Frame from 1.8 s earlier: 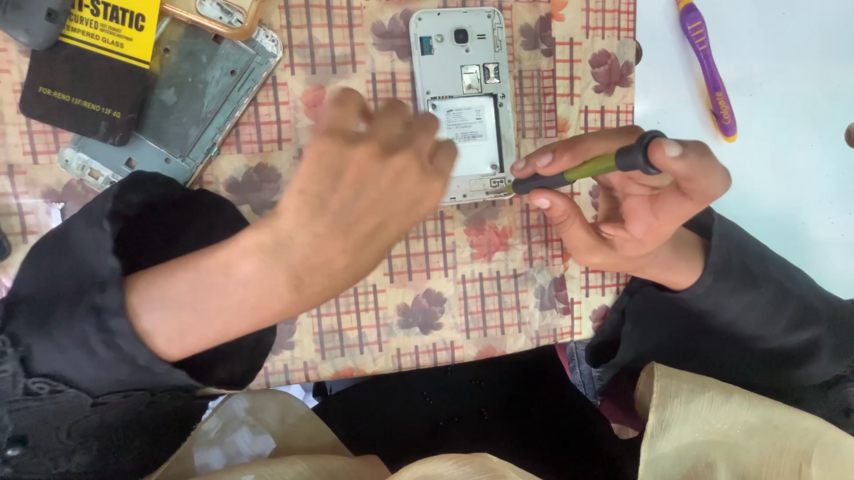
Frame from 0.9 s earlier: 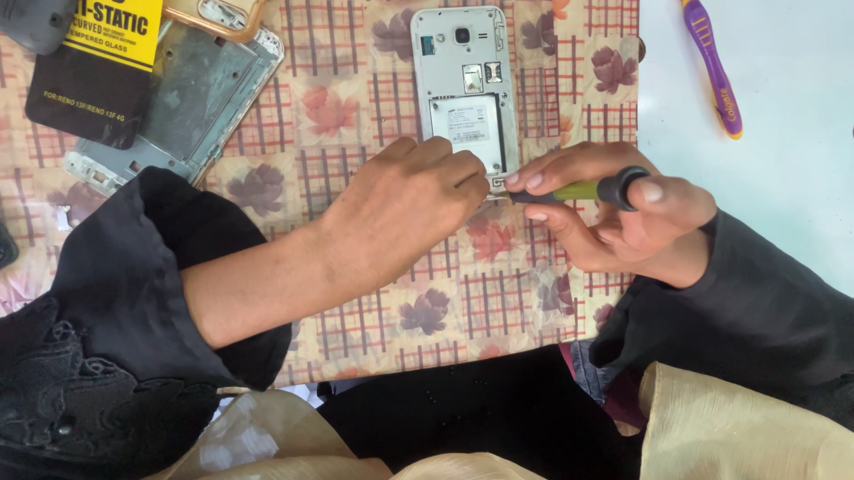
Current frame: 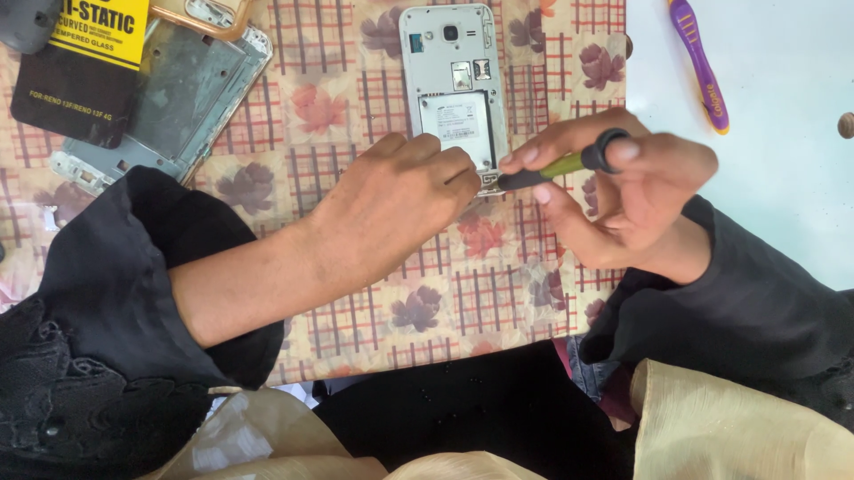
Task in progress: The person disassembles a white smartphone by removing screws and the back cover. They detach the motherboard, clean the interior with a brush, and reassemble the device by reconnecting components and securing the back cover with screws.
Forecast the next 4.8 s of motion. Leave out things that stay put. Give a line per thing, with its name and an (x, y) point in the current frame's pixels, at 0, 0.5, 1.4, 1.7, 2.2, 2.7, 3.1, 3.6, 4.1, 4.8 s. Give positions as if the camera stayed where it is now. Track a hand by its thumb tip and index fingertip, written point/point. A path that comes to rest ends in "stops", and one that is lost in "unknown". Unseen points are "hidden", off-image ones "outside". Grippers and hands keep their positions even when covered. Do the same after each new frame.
green and black screwdriver: (560, 167) (521, 168) (538, 178) (540, 171) (545, 166) (554, 174) (562, 177) (550, 172) (553, 166) (557, 161)
left hand: (413, 206)/(450, 184) (416, 199)/(441, 187) (409, 204)/(437, 192) stops
right hand: (536, 186)/(604, 142) (488, 201)/(544, 133) (515, 204)/(575, 154) (522, 190)/(578, 149) (518, 189)/(577, 133) (519, 205)/(581, 138) (523, 205)/(600, 144) (521, 192)/(576, 129) (527, 188)/(588, 115) (523, 183)/(611, 129)

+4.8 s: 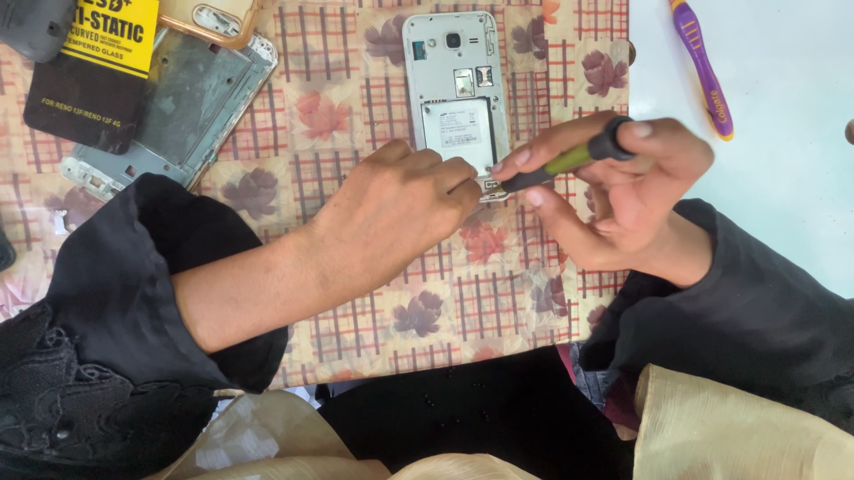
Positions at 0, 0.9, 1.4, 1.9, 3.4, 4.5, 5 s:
green and black screwdriver: (563, 163) (590, 175) (574, 185) (547, 198) (663, 140) (590, 132) (589, 137)
left hand: (427, 208)/(447, 197) (423, 206)/(448, 194) (418, 197)/(443, 190) (421, 198)/(445, 191) (436, 206)/(465, 199) (445, 204)/(466, 161) (354, 210)/(372, 146)
right hand: (529, 184)/(618, 131) (554, 186)/(666, 138) (540, 196)/(625, 137) (527, 207)/(599, 156) (583, 153)/(812, 124) (527, 153)/(656, 91) (528, 145)/(626, 160)

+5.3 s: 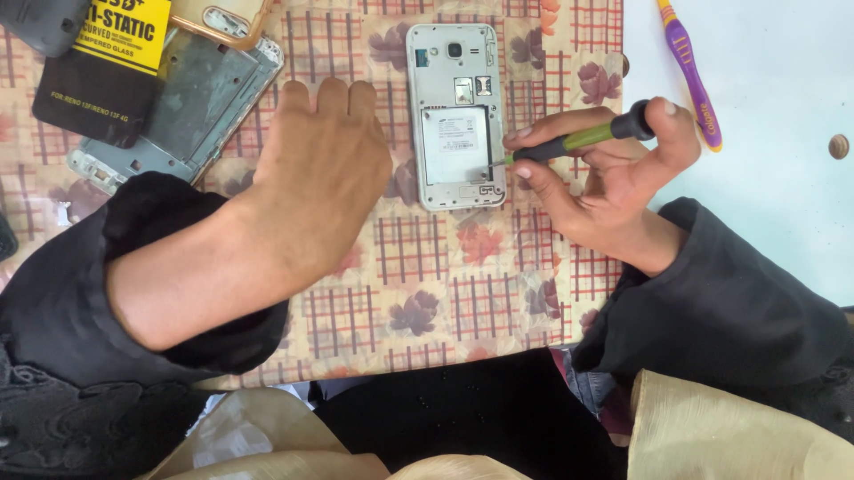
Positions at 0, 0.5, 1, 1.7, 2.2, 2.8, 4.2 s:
green and black screwdriver: (579, 140) (583, 197) (552, 128) (551, 157) (523, 191) (513, 213) (594, 103)
white phone back frame: (455, 105) (455, 105) (455, 105) (455, 105) (455, 76) (462, 78) outside
smartphone body: (456, 129) (458, 121) (455, 119) (454, 118) (458, 101) (465, 103) (468, 123)
left hand: (318, 240)/(334, 137) (433, 207)/(455, 170) (431, 198)/(444, 176) (428, 194)/(445, 168) (455, 204)/(463, 146) (447, 187)/(459, 136) (460, 201)/(467, 164)
right hand: (526, 151)/(609, 161) (536, 191)/(645, 215) (587, 116)/(549, 98) (542, 150)/(521, 141) (513, 177)/(507, 147) (499, 173)/(496, 132) (583, 103)/(590, 59)

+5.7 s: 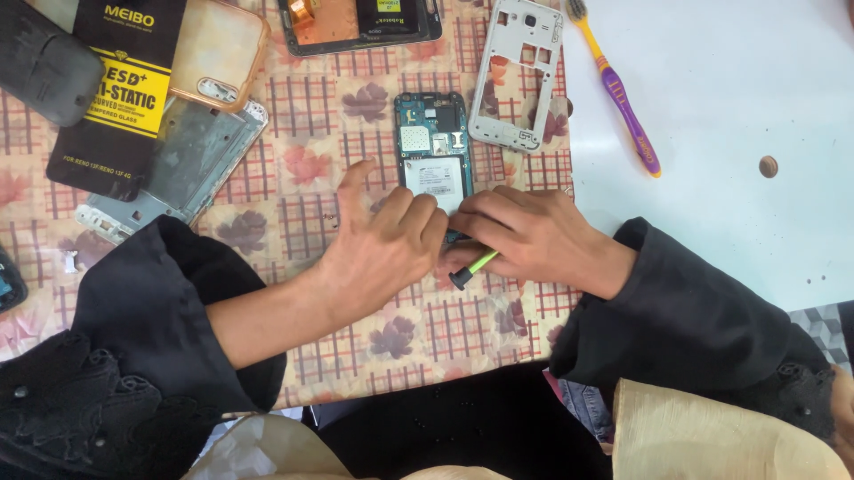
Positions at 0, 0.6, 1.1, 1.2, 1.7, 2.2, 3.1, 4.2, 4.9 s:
green and black screwdriver: (490, 256) (496, 252) (556, 204) (557, 199) (620, 109) (573, 55) (566, 71) stops
purple and yellow toothbrush: (612, 83) (612, 83) (612, 83) (612, 83) (612, 83) (612, 83) (533, 108) (458, 135) (464, 127)
smartphone body: (435, 169) (423, 166) (423, 166) (423, 166) (423, 166) (423, 166) (410, 160) (404, 152) (409, 149)
blue motherboard: (431, 127) (431, 127) (425, 122) (426, 121) (515, 205) (530, 217) (502, 207) stops
narrow L-shaped blue circuit board: (459, 232) (490, 200) (509, 216) (511, 213) (522, 138) stops
left hand: (420, 226)/(415, 233) (418, 171)/(414, 135) (409, 159)/(415, 72) (408, 152)/(417, 73) (473, 202)/(495, 172) (474, 232)/(516, 189) (398, 248)/(422, 220) stops
right hand: (453, 255)/(465, 221) (462, 244)/(473, 221) (536, 210)/(529, 196) (522, 197)/(527, 181) (600, 98)/(610, 55) (581, 96)/(577, 68) (569, 121)/(526, 106) (511, 166)/(475, 146) (508, 167)/(479, 150)

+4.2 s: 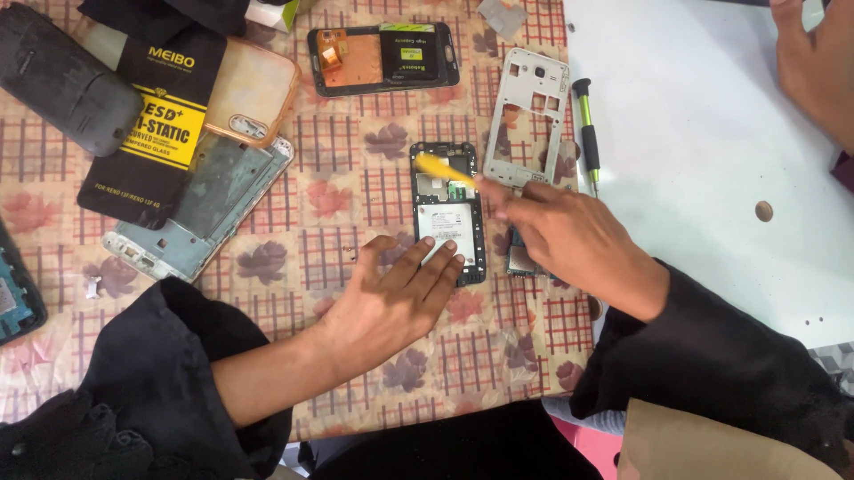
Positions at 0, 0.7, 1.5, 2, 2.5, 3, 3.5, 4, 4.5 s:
purple and yellow toothbrush: (483, 188) (487, 181) (478, 204) (477, 211) (476, 235) (491, 265) (531, 233) (626, 116) (616, 130)
smartphone body: (447, 212) (450, 209) (439, 211) (438, 213) (439, 208) (428, 205) (437, 205) (461, 198) (470, 200)
blue motherboard: (523, 257) (523, 257) (523, 257) (523, 257) (523, 257) (523, 257) (523, 257) (523, 257) (542, 252)
left hand: (425, 292)/(447, 265) (420, 289)/(446, 262) (426, 288)/(444, 261) (425, 286)/(443, 259) (414, 281)/(438, 262) (421, 294)/(433, 259) (419, 293)/(429, 271) stops
right hand: (526, 213)/(493, 194) (524, 214)/(496, 197) (517, 225)/(497, 203) (525, 228)/(504, 228) (519, 253)/(507, 261) (545, 277)/(516, 278) (570, 241)/(550, 245) (639, 135)/(629, 98) (542, 286)/(549, 234)

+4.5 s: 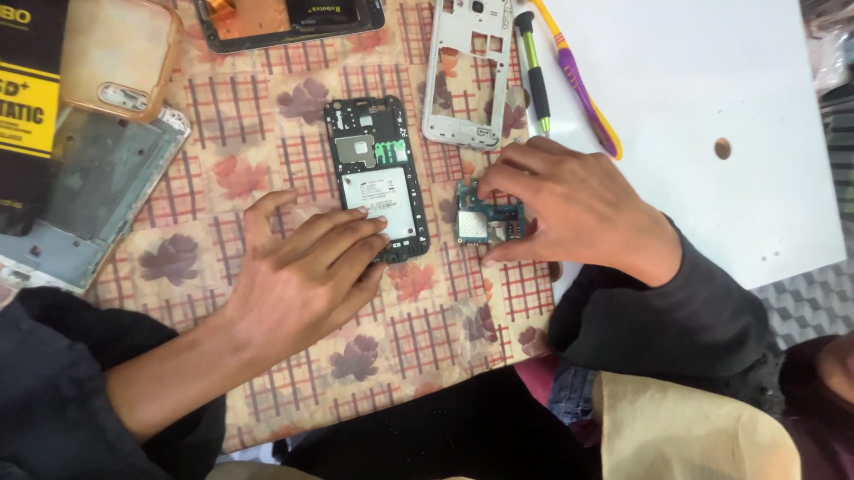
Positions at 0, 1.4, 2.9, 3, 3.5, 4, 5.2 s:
blue motherboard: (487, 219) (351, 142) (364, 148) stops
narrow L-shaped blue circuit board: (473, 176) (473, 176) (462, 242) (431, 272) (377, 271) stops
left hand: (376, 271)/(374, 250) (376, 260)/(371, 259) (375, 262)/(371, 254) (375, 262)/(371, 256) (378, 261)/(374, 253) (381, 265)/(376, 255) (358, 273)/(372, 275)
right hand: (494, 253)/(497, 196) (377, 185)/(359, 149) (469, 261)/(474, 229) (441, 285)/(447, 254) (415, 292)/(404, 269) stops

